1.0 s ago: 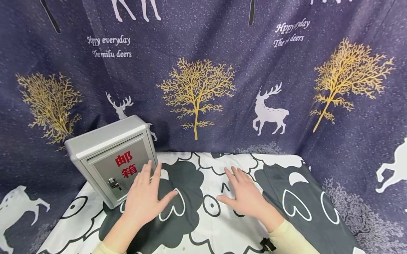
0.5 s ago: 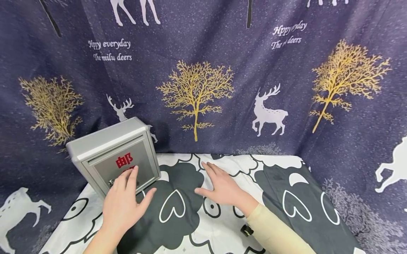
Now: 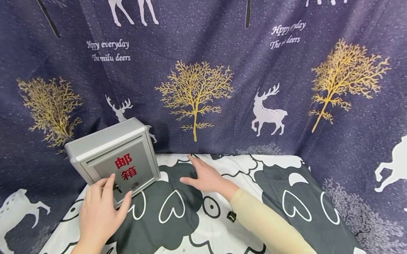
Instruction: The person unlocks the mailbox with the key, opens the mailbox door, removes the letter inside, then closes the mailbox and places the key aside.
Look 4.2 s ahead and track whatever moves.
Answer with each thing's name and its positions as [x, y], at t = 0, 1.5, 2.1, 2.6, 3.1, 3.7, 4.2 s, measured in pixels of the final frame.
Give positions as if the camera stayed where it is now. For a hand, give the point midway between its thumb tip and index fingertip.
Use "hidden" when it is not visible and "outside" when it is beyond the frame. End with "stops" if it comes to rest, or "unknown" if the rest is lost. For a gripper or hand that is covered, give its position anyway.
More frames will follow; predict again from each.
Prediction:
silver metal mailbox: [114, 162] [114, 162] [114, 163] [114, 164] [116, 163] [117, 163] [124, 163]
left hand: [119, 184] [90, 184] [93, 181] [92, 181] [92, 182] [93, 182] [99, 180]
right hand: [183, 167] [154, 155] [148, 156] [150, 156] [152, 155] [153, 155] [159, 156]

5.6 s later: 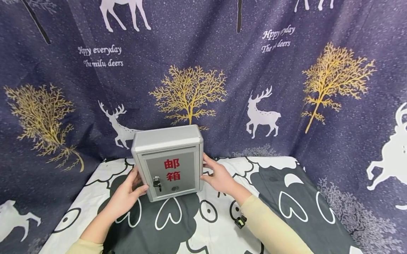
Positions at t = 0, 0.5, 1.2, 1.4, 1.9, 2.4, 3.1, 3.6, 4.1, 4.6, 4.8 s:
silver metal mailbox: [169, 163] [189, 162] [207, 162] [211, 162] [217, 162] stops
bunch of black-headed keys: [157, 184] [173, 182] [190, 181] [193, 181] [198, 180] stops
left hand: [142, 174] [160, 171] [178, 169] [181, 168] [187, 167] stops
right hand: [199, 164] [216, 166] [233, 169] [237, 170] [242, 171] [242, 170] [242, 170] [242, 169] [242, 167] [241, 164] [232, 167]

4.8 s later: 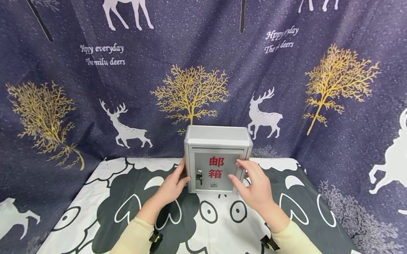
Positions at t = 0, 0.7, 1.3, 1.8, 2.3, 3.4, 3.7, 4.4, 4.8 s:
bunch of black-headed keys: [199, 178] [199, 178] [199, 177] [199, 177] [199, 177] [198, 182] [198, 182] [199, 190] [202, 195]
right hand: [233, 169] [205, 177] [197, 180] [197, 179] [197, 178] [196, 178] [196, 179] [199, 188] [201, 194]

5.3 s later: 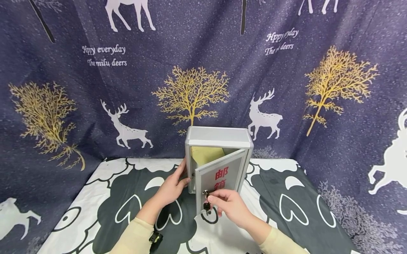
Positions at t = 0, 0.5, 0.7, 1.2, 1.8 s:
bunch of black-headed keys: [207, 202] [213, 208] [216, 210] [227, 217] [238, 220]
right hand: [207, 201] [213, 207] [216, 209] [227, 215] [237, 218]

